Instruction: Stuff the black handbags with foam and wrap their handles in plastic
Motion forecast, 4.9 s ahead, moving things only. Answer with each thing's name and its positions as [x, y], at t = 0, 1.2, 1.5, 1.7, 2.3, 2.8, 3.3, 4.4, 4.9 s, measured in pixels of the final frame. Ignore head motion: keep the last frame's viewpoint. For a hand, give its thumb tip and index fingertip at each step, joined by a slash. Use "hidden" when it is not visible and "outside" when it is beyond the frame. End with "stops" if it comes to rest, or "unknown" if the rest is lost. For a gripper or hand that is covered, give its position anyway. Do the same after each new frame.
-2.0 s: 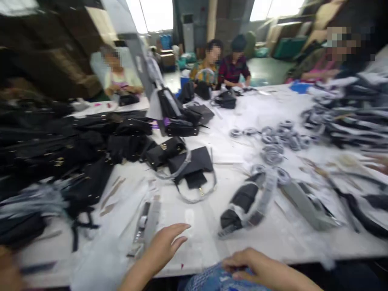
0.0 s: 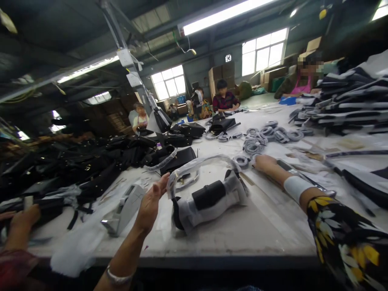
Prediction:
black handbag wrapped in white foam: [209, 200] [212, 220] [209, 221] [209, 225] [207, 226] [214, 205] [206, 204] [205, 208] [203, 209]
coiled strap in plastic wrap: hidden [214, 177] [207, 182] [208, 185] [209, 189] [200, 180] [202, 174] [199, 172] [197, 172]
left hand: [158, 182]/[169, 174] [212, 165]/[214, 171] [208, 173]/[206, 169] [207, 181]/[202, 175] [210, 185]/[214, 183] [197, 177]/[194, 169] [204, 177]/[193, 165] [200, 174]/[201, 167] [198, 173]/[199, 166]
right hand: [253, 163]/[256, 161] [219, 175]/[210, 174] [210, 186]/[202, 177] [211, 190]/[203, 178] [213, 193]/[202, 186] [308, 177]/[299, 173] [259, 177]/[261, 173] [212, 188]/[218, 199] [214, 186]/[219, 197]

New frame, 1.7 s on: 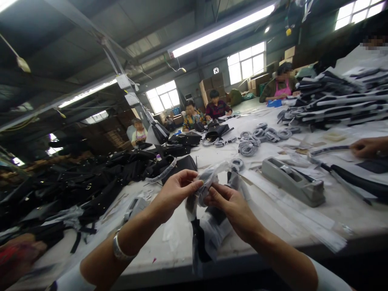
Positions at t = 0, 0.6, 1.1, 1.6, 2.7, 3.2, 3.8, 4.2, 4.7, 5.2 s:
black handbag wrapped in white foam: [212, 226] [211, 228] [217, 208] [209, 207] [207, 210] [206, 211] [207, 212] [209, 211] [208, 214] [210, 214]
coiled strap in plastic wrap: [206, 186] [207, 190] [199, 184] [201, 178] [197, 176] [195, 176] [203, 177] [203, 176] [201, 180] [204, 176]
brown and white paper band: hidden hidden hidden hidden [208, 187] [207, 185] [209, 188] [213, 191] [207, 181] [200, 179]
left hand: [204, 182]/[200, 178] [207, 186]/[211, 184] [196, 181]/[193, 175] [202, 180]/[192, 171] [198, 177]/[199, 171] [196, 176]/[197, 171] [202, 180]/[204, 172] [203, 179]/[202, 171] [201, 177]/[196, 169] [205, 180]/[202, 180]
right hand: [209, 189]/[201, 181] [211, 193]/[201, 187] [294, 170]/[287, 168] [256, 176]/[257, 173] [211, 190]/[217, 200] [212, 187]/[218, 197] [208, 184]/[198, 185] unknown

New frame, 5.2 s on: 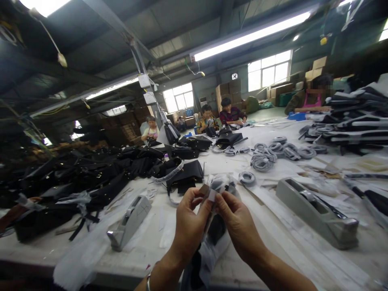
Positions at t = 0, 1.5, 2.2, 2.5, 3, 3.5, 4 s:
black handbag wrapped in white foam: [213, 233] [223, 233] [225, 226] [226, 224] [221, 225] [214, 235] [217, 237]
brown and white paper band: [209, 194] [207, 199] [206, 201] [206, 201] [213, 200] stops
piece of clear tape: hidden hidden hidden [362, 234] [278, 216] [216, 203] hidden
right hand: [216, 196]/[210, 189] [216, 202]/[213, 199] [339, 200]/[337, 207] [359, 229]/[362, 234] [283, 221]/[278, 222] [217, 207]/[221, 217] [215, 202]/[227, 219]

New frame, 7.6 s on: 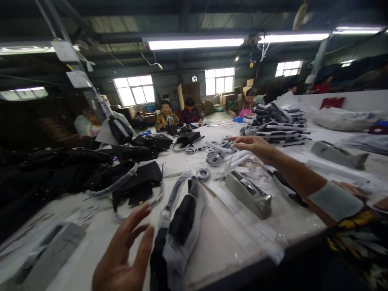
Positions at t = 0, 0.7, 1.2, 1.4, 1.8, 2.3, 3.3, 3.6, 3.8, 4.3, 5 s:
black handbag wrapped in white foam: [182, 225] [182, 225] [182, 225] [182, 225] [182, 225] [182, 225] [178, 235] stops
hang tag with white string: hidden [201, 244] [216, 284] [219, 287] outside outside [177, 262] [177, 259] [178, 257] [182, 254] [179, 256]
left hand: [159, 223]/[149, 200] [203, 236]/[203, 231] [184, 269]/[192, 263] outside/[209, 266] outside/[212, 284] outside [162, 257]/[170, 247] [158, 249]/[160, 248] [136, 259]/[140, 263] [130, 249]/[136, 249] [119, 256]/[137, 240]
right hand: [233, 145]/[233, 147] [203, 269]/[189, 216] outside/[208, 244] [218, 290]/[214, 242] [208, 287]/[202, 247] unknown

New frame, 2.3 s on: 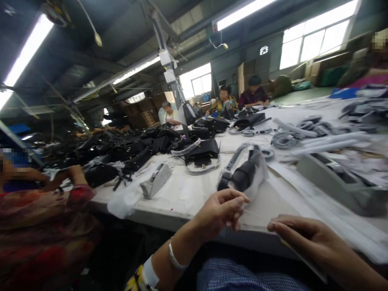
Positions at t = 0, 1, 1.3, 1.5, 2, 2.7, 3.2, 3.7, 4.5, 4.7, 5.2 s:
hang tag with white string: [306, 260] [240, 190] [241, 189] [242, 187] [245, 188] [242, 187] [248, 191] [242, 187] [226, 173] [229, 173] [217, 184]
left hand: [247, 200]/[249, 203] [230, 183]/[233, 184] [226, 178]/[226, 183] [214, 175]/[215, 181] [209, 173]/[211, 176] [205, 170]/[211, 170] [208, 177]/[210, 172] [223, 180]/[220, 165] [233, 177]/[221, 155] [231, 177]/[227, 156] [213, 182]/[204, 168]

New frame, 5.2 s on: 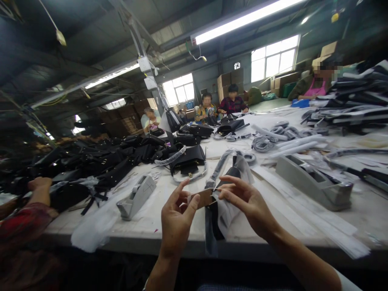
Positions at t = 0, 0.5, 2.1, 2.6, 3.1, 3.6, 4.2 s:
hang tag with white string: [203, 198] [229, 240] hidden hidden hidden hidden hidden
black handbag with gold bar and plastic-wrapped handle: [168, 152] [168, 152] [168, 152] [168, 152] [186, 153] [211, 185] [228, 195]
left hand: [199, 197]/[188, 180] [234, 269]/[256, 260] [239, 186]/[241, 182] [200, 180]/[198, 178] [187, 123]/[188, 128] [199, 116]/[202, 115] [217, 141]/[222, 147]
right hand: [225, 191]/[220, 177] [214, 204]/[205, 189] [284, 114]/[278, 119] [255, 212]/[245, 205] [246, 205]/[242, 207] [244, 199]/[240, 185] [218, 198]/[216, 188]

